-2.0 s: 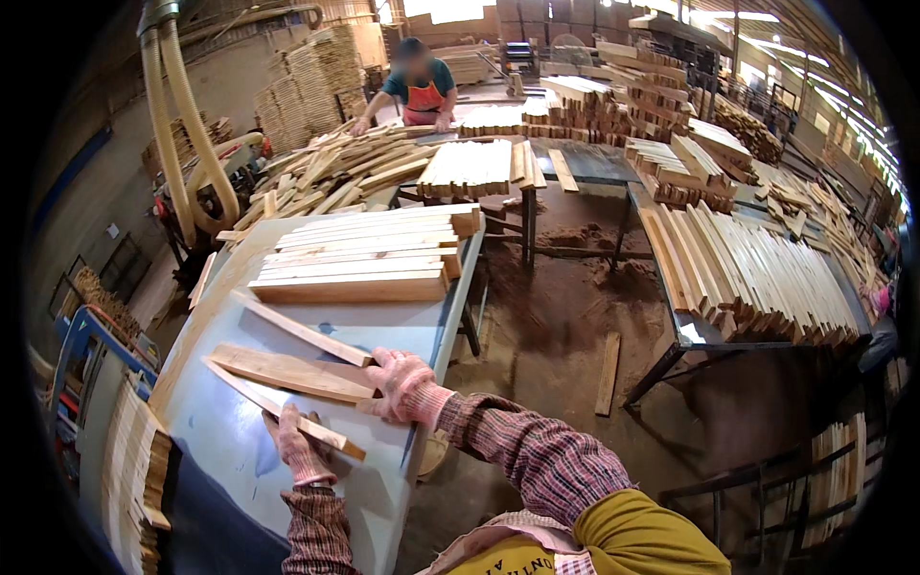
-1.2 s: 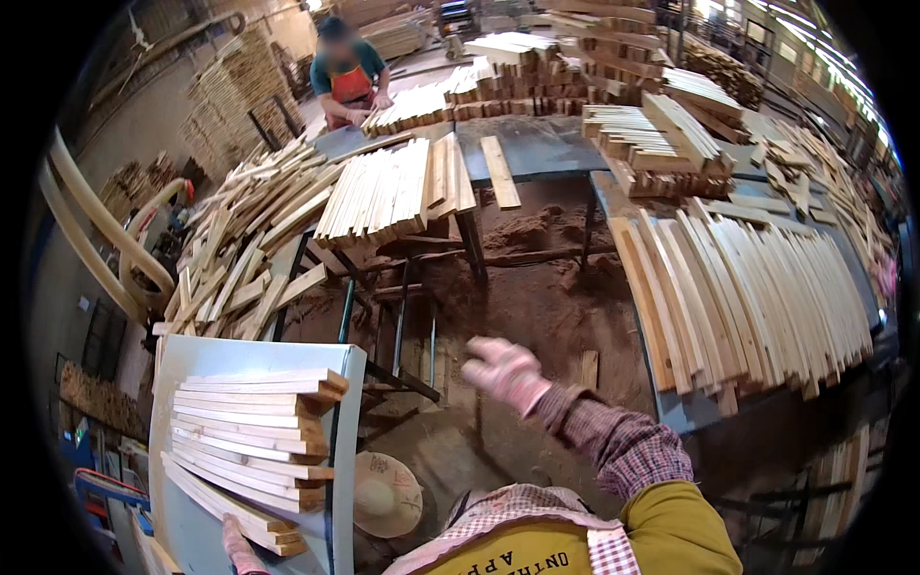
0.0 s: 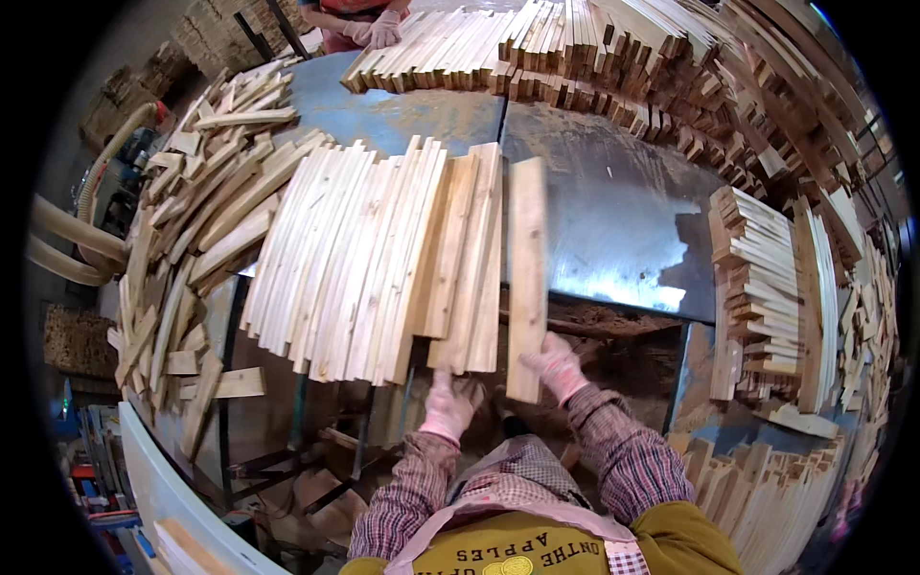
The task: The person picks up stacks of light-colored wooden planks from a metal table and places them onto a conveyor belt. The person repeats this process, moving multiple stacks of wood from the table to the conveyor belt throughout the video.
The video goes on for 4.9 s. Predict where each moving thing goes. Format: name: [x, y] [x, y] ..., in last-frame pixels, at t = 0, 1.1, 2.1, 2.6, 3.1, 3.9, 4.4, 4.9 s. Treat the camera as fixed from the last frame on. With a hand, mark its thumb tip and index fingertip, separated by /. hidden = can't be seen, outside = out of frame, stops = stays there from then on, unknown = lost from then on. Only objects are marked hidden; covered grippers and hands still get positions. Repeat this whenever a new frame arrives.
wide stack of pale planks: [345, 259] [345, 259] [345, 259] [345, 259] [363, 245] [399, 249] [404, 283] [384, 328]
single knotted plank: [526, 273] [480, 248] [537, 229] [512, 222] hidden hidden hidden hidden
small bunch of tan planks: [464, 259] [445, 233] [445, 233] [445, 233] hidden hidden hidden hidden
left hand: [440, 363]/[455, 365] [420, 389]/[434, 394] [461, 415]/[466, 390] [465, 406]/[470, 383] [272, 265]/[255, 258] [305, 283]/[323, 278] [341, 307]/[350, 293] [337, 354]/[336, 327]
right hand: [524, 356]/[533, 345] [492, 319]/[489, 305] [527, 300]/[528, 275] [515, 288]/[513, 264] [464, 254]/[481, 247] [559, 234]/[549, 229] [571, 253]/[567, 261] [554, 245]/[544, 253]

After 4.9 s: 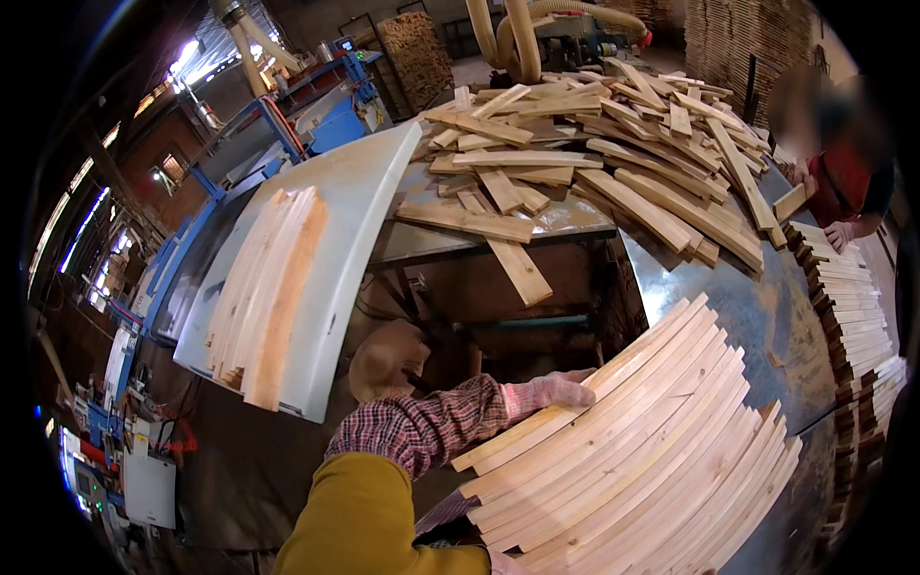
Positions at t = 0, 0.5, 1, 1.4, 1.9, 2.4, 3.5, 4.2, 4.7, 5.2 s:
wide stack of pale planks: [640, 453] [303, 441] [125, 383] [166, 345] [171, 335] [162, 315] stops
medium stack of pale planks: [266, 295] [266, 295] [266, 295] [266, 295] [266, 295] [266, 295] [291, 290] [182, 303] [172, 302] hidden
left hand: [589, 399]/[605, 376] [232, 408]/[275, 323] [136, 427]/[143, 402] [147, 387]/[157, 381] [156, 336]/[167, 336] [146, 318]/[143, 310] [205, 353]/[229, 327] [183, 336]/[181, 321] [147, 360]/[145, 344] [165, 430]/[167, 428]
right hand: [729, 556]/[715, 541] [679, 563]/[685, 497] [149, 331]/[174, 295] [215, 266]/[216, 267] [208, 296]/[215, 302] [179, 298]/[188, 303] [309, 326]/[320, 316] [208, 316]/[207, 313] [193, 317]/[198, 314] [220, 518]/[236, 535]

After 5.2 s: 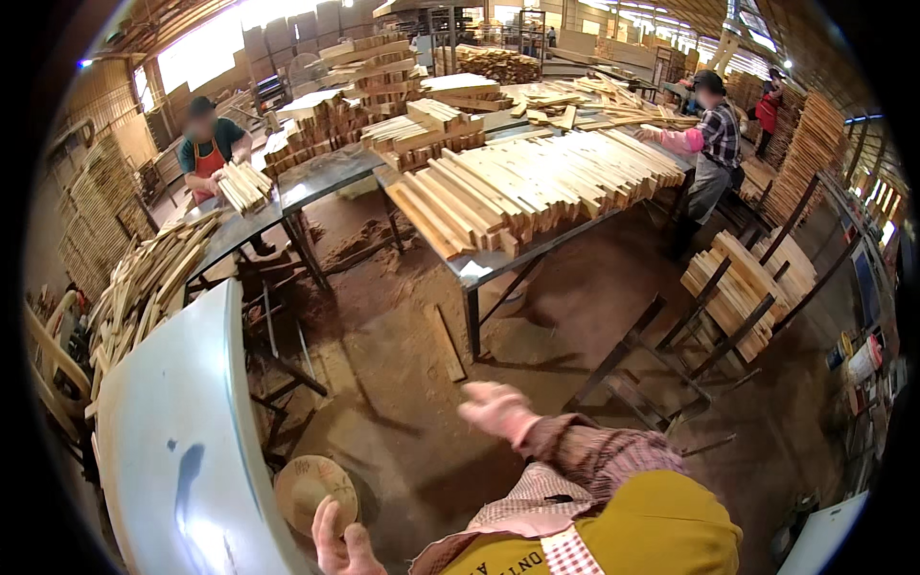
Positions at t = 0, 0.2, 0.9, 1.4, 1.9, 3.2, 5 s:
small stack of pale planks: [463, 204] [463, 204] [463, 204] [463, 204] [484, 202] [459, 195] [176, 466]
left hand: [356, 526]/[334, 505] [413, 415]/[390, 391] [490, 218]/[459, 223] [480, 212]/[460, 215] [472, 210]/[462, 213] [445, 190]/[430, 210] [188, 513]/[190, 528]
right hand: [462, 411]/[469, 391] [544, 334]/[554, 325] [546, 219]/[559, 226] [554, 213]/[552, 226] [548, 221]/[557, 216] [503, 174]/[498, 194] [237, 539]/[201, 514]

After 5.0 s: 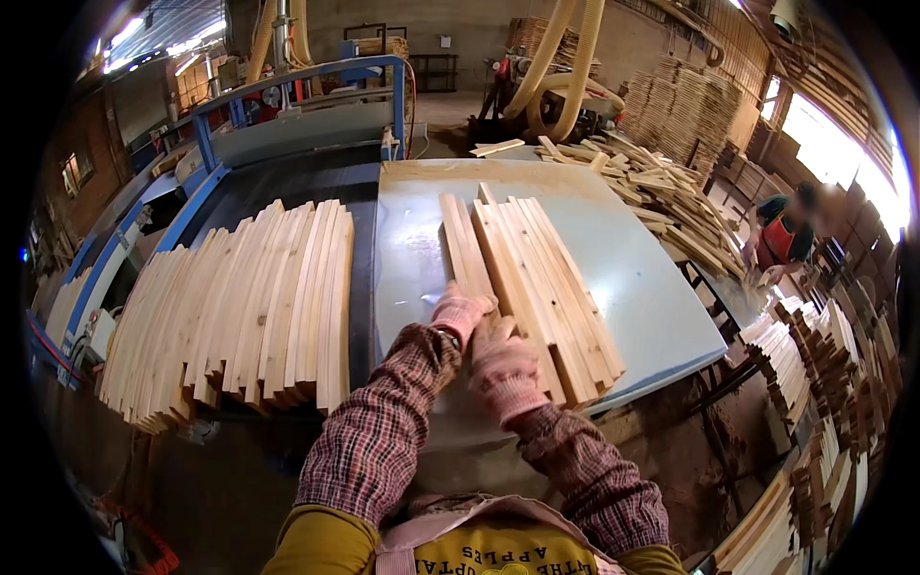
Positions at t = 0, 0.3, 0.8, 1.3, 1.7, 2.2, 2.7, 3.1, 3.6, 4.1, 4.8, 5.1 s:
single pale plank: [464, 259] [392, 285] [409, 310] [338, 310] [338, 310] hidden hidden hidden hidden hidden hidden hidden
left hand: [489, 297]/[469, 289] [389, 398]/[347, 335] [361, 400]/[334, 347] [413, 425]/[383, 370] [234, 398]/[196, 362] [89, 295]/[67, 302] [81, 318]/[69, 297] [175, 387]/[178, 346] [324, 535]/[346, 522] outside outside outside
right hand: [472, 369]/[497, 327] [381, 382]/[401, 340] [445, 371]/[444, 333] [511, 380]/[509, 345] [518, 382]/[521, 340] [359, 389]/[380, 343] [305, 447]/[331, 401] [369, 541]/[422, 531] outside outside outside outside

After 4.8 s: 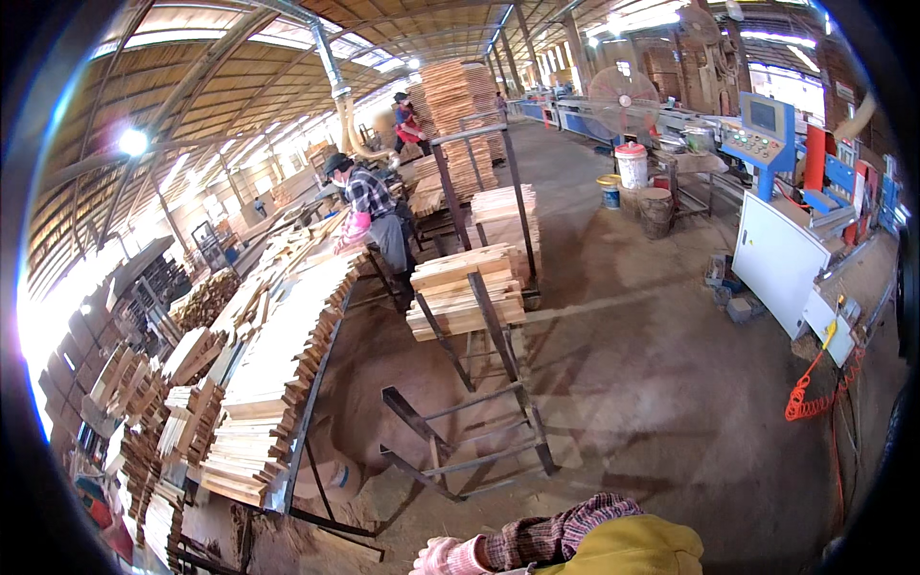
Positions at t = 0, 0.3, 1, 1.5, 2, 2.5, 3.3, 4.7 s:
left hand: outside outside outside [527, 500]/[517, 493] [573, 444]/[567, 434] [570, 451]/[565, 441] [533, 516]/[525, 523] unknown
right hand: outside outside [510, 572]/[505, 569] [524, 518]/[520, 512] [542, 497]/[535, 494] [578, 497]/[574, 483] [544, 522]/[537, 515] outside

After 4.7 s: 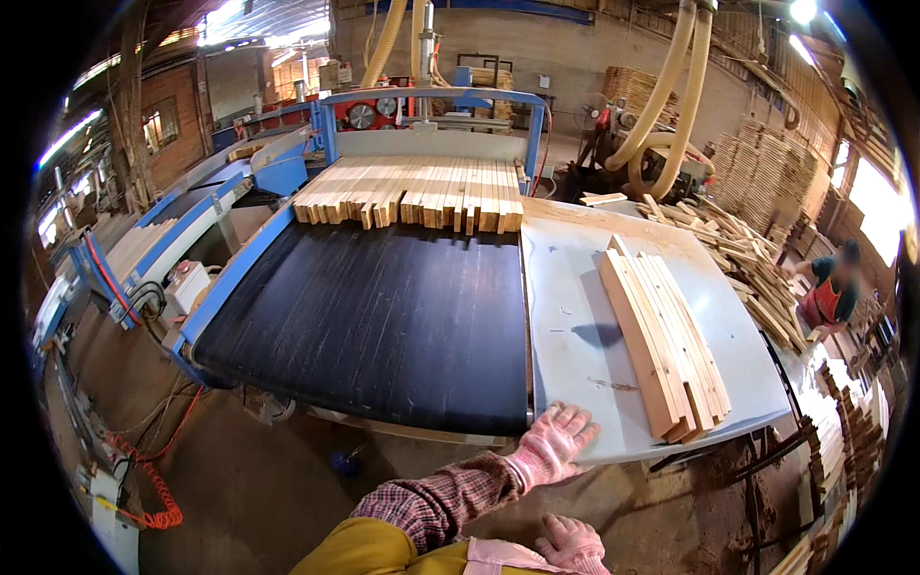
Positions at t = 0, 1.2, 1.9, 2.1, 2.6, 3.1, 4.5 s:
small stack of pale planks: [664, 342] [680, 359] hidden hidden hidden hidden [634, 335]
wide stack of pale planks: [831, 441] [831, 441] [831, 441] [831, 441] [816, 451] [814, 449] [807, 424]
left hand: [581, 469]/[592, 423] [654, 502]/[670, 474] [798, 460]/[797, 446] [812, 431]/[812, 415] [801, 405]/[796, 395] [814, 404]/[812, 402] [827, 381]/[816, 382]
right hand: [539, 543]/[550, 516] [671, 497]/[674, 478] [821, 484]/[820, 491] [828, 484]/[828, 498] [823, 495]/[817, 510] [828, 491]/[825, 491] [844, 437]/[838, 436]

